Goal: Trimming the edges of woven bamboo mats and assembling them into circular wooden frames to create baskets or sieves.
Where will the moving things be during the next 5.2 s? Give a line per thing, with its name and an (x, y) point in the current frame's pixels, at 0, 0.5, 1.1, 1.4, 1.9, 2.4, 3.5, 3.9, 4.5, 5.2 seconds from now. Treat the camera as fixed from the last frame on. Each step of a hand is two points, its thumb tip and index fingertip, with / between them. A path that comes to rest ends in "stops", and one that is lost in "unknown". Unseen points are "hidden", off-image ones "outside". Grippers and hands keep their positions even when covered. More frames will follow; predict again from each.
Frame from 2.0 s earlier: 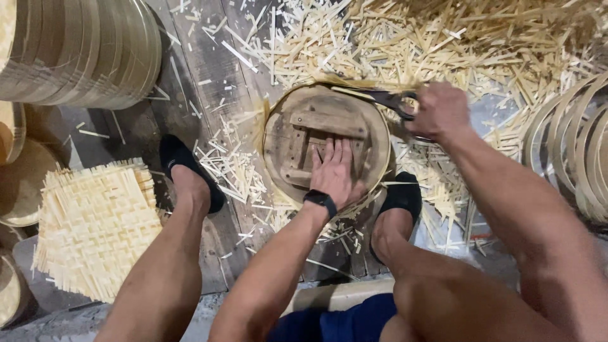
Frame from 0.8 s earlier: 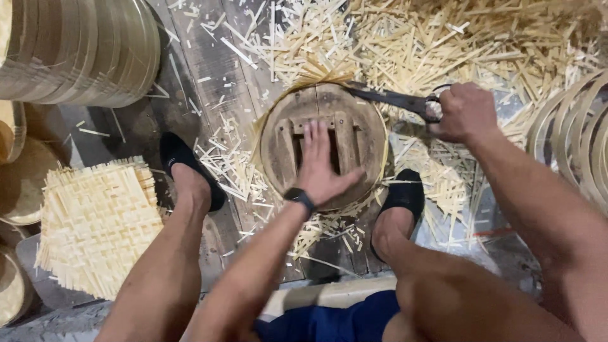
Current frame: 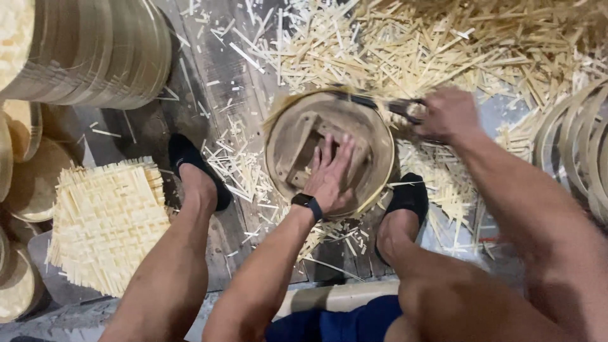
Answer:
large black scissors: (391, 106) (388, 103) (398, 106) (368, 102) (373, 104) (366, 103) (403, 90) (450, 95) (454, 115) (454, 115)
round wooden mold: (329, 154) (324, 155) (324, 153) (323, 156) (324, 154) (322, 158) (324, 157) (331, 159) (332, 164) (328, 167)
round woven bamboo tray: (329, 154) (324, 155) (324, 153) (323, 156) (324, 154) (322, 158) (324, 157) (330, 160) (332, 165) (328, 167)
left hand: (348, 192)/(352, 138) (314, 186)/(353, 155) (357, 188)/(335, 140) (358, 189)/(336, 141) (339, 198)/(342, 152) (324, 194)/(343, 161) (312, 208)/(340, 178) (360, 106)/(353, 100) (368, 109)/(357, 106) (255, 131)/(265, 137)
right hand: (420, 125)/(437, 115) (423, 121)/(441, 115) (424, 125)/(447, 118) (400, 116)/(419, 107) (401, 121)/(425, 107) (396, 122)/(418, 101) (427, 110)/(433, 109) (447, 135)/(474, 112) (389, 156)/(396, 158) (384, 186)/(395, 171)

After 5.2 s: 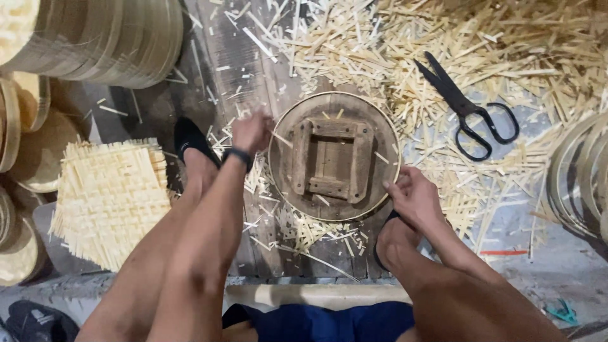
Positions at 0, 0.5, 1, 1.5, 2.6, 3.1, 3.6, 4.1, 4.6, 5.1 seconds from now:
round wooden mold: (333, 157) (336, 133) (337, 120) (334, 131) (382, 145) (315, 153) stops
round woven bamboo tray: (333, 157) (339, 131) (338, 118) (338, 128) (302, 105) (350, 129) (360, 137) (353, 138) (359, 136) (348, 112)
left hand: (263, 114)/(273, 121) (282, 159)/(279, 158) (312, 180)/(304, 181) (292, 140)/(281, 140) (205, 76)/(221, 96) (283, 93)/(273, 91) (382, 217)/(395, 195) (314, 185)/(294, 174) (228, 166)/(228, 170) (325, 202)/(337, 185)
right hand: (388, 182)/(402, 168) (401, 155)/(405, 145) (391, 159)/(399, 161) (339, 146)/(352, 118) (439, 149)/(397, 141) (457, 149)/(449, 148) (401, 77)/(422, 44) (508, 89)/(530, 80) (436, 143)/(439, 132) (457, 160)/(449, 157)

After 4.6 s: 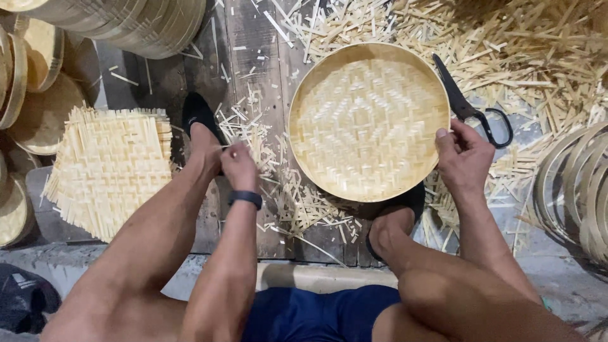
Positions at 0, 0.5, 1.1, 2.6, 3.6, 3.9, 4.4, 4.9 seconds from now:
round woven bamboo tray: (369, 122) (356, 98) outside hidden hidden hidden hidden hidden
square woven bamboo mat: (112, 169) (112, 169) (112, 169) (50, 184) (281, 138) (348, 125) (345, 117) (382, 125)
left hand: (238, 140)/(235, 146) (330, 183)/(344, 167) outside (83, 199)/(86, 199) unknown
right hand: (441, 132)/(444, 123) (459, 150)/(450, 148) (440, 176)/(431, 175) (403, 183)/(395, 185) (446, 157)/(434, 108) (415, 132)/(426, 132) (360, 149)/(377, 112) (339, 152)/(341, 120)

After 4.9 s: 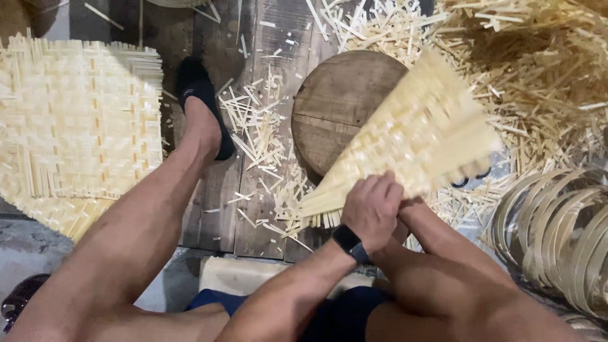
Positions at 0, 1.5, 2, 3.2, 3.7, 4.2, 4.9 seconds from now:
square woven bamboo mat: (409, 143) (365, 134) (365, 134) (365, 134) (365, 134) (365, 134) (369, 120)
bamboo hoop: hidden outside (543, 75) (359, 122) (358, 125) (359, 129) (366, 124)
left hand: (384, 186)/(389, 186) (318, 98)/(280, 65) outside/(407, 14) (292, 122)/(287, 111) (291, 131)/(287, 120) (291, 123)/(286, 121) (371, 53)/(371, 42)
right hand: (349, 159)/(356, 128) outside outside (430, 129)/(436, 124) (429, 128)/(435, 127) (428, 133)/(435, 133) (318, 191)/(326, 151)

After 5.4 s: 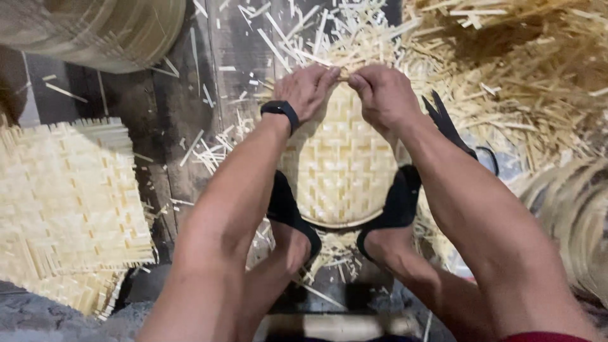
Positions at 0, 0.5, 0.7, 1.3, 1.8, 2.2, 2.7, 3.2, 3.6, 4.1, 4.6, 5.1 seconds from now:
large black scissors: (460, 144) (460, 144) (460, 144) (460, 144) (460, 144) (460, 144) (443, 150) (443, 194) (404, 187) (403, 152) (412, 146) (418, 142)
round wooden mold: hidden hidden hidden hidden hidden (346, 149) (336, 168) (335, 169) (339, 171) stops
square woven bamboo mat: (340, 150) (338, 147) (333, 155) (335, 137) (329, 151) (339, 179) (336, 170) (335, 171) (339, 171) stops
bamboo hoop: (340, 152) (338, 147) (333, 155) (335, 139) (329, 151) (341, 169) (336, 168) (335, 169) (339, 171) stops
left hand: (338, 68)/(330, 77) (329, 68)/(320, 83) (294, 81)/(282, 80) (234, 120)/(235, 131) (246, 131)/(263, 146) (216, 117)/(238, 112) (328, 107)/(317, 73) (343, 120)/(341, 97) (359, 144)/(306, 115) (380, 180)/(337, 132) (372, 200)/(349, 138) (356, 214)/(363, 149)
right hand: (352, 73)/(357, 71) (388, 85)/(384, 106) (391, 88)/(389, 103) outside (418, 142)/(396, 148) (457, 128)/(434, 131) (442, 173)/(465, 160) (431, 211)/(444, 213) (403, 215)/(421, 219) (418, 171)/(434, 173) (427, 167)/(443, 165) (433, 159)/(450, 156)

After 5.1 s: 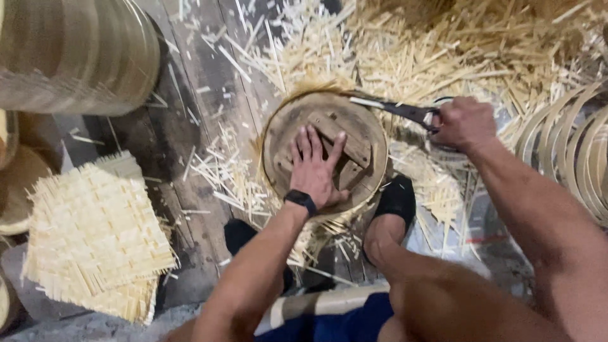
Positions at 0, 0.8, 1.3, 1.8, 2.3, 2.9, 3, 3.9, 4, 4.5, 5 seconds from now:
large black scissors: (410, 112) (389, 118) (373, 107) (372, 106) (368, 105) (365, 107) (387, 111) (370, 104) (391, 105) (381, 106) (372, 110)
round wooden mold: (324, 153) (322, 153) (322, 157) (321, 156) (317, 157) (314, 158) (313, 156) (311, 155) (312, 151) (307, 155) (308, 154)
square woven bamboo mat: (324, 153) (322, 153) (322, 157) (321, 156) (317, 157) (314, 158) (313, 156) (311, 155) (312, 151) (307, 155) (308, 154)
bamboo hoop: (324, 153) (322, 153) (322, 157) (321, 156) (317, 157) (314, 158) (313, 156) (311, 155) (312, 151) (307, 155) (308, 154)
left hand: (350, 195)/(340, 131) (372, 166)/(324, 127) (370, 164)/(324, 129) (356, 184)/(336, 131) (337, 200)/(343, 146) (356, 157)/(311, 135) (358, 166)/(316, 136) (344, 190)/(326, 144) (333, 197)/(328, 149) (324, 200)/(322, 152) (351, 158)/(304, 119)
right hand: (427, 126)/(446, 119) (404, 141)/(427, 125) (395, 129)/(420, 120) (395, 126)/(417, 110) (390, 128)/(414, 110) (388, 130)/(412, 115) (403, 131)/(422, 122) (395, 120)/(411, 108) (409, 122)/(421, 114) (402, 120)/(414, 115) (392, 124)/(410, 117)

